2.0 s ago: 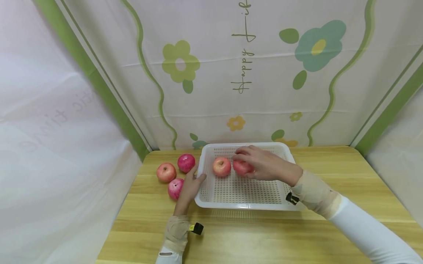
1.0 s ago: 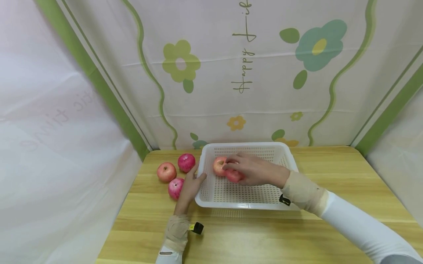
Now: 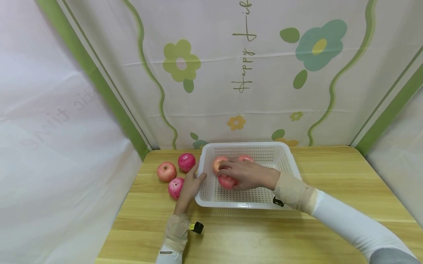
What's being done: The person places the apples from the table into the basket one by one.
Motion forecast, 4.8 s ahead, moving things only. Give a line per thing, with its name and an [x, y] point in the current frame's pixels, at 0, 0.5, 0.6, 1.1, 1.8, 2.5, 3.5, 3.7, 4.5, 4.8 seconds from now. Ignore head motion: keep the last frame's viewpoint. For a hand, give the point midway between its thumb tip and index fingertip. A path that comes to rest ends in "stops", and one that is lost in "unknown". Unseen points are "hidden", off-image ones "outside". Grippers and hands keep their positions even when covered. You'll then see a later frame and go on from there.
red apple: [228, 179] [225, 181] [225, 182] [223, 186] stops
right hand: [223, 184] [221, 187] [221, 187] [219, 192] [221, 195] [220, 196] [219, 194] [220, 193] [232, 186] [235, 184]

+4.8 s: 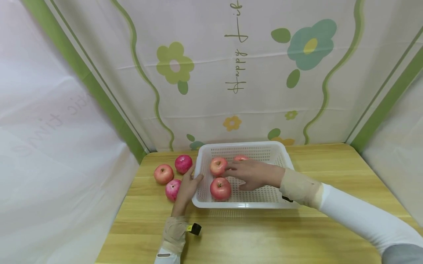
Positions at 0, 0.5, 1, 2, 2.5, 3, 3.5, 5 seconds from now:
right hand: [232, 184] [241, 182] [250, 177] [266, 166] [277, 161] [284, 163] [288, 164] [289, 166]

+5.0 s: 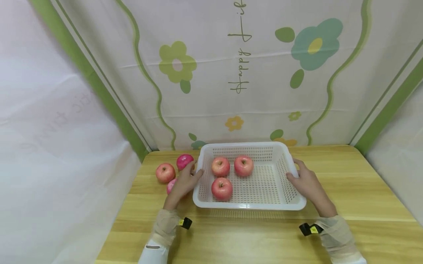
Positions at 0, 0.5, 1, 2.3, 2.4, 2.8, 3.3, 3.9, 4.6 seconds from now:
left hand: [199, 166] [190, 160] [187, 152] [189, 154] [190, 155] [190, 160] [190, 161] [189, 159] [188, 157]

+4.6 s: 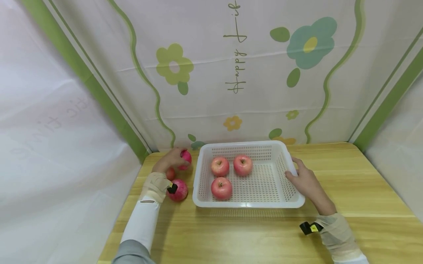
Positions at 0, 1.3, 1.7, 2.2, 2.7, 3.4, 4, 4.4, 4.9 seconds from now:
magenta round fruit: [184, 161] [188, 157] [190, 156] [192, 156] [199, 156] [208, 156] [217, 158] [222, 162] [227, 167]
left hand: [188, 158] [192, 155] [194, 154] [196, 155] [204, 156] [213, 156] [221, 160] [227, 163] [233, 169]

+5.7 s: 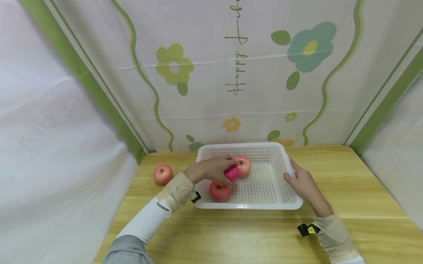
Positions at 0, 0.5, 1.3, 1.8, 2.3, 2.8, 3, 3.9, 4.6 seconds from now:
magenta round fruit: [231, 172] [236, 176] [241, 182] [242, 185] [243, 185] [244, 187] stops
left hand: [235, 176] [242, 179] [246, 186] [247, 188] [247, 189] stops

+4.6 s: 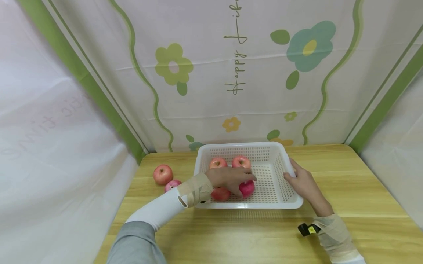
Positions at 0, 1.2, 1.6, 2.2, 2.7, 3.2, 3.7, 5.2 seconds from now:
left hand: [250, 190] [234, 176] [224, 171] [211, 167] [199, 168] [188, 171] [183, 176] [181, 192]

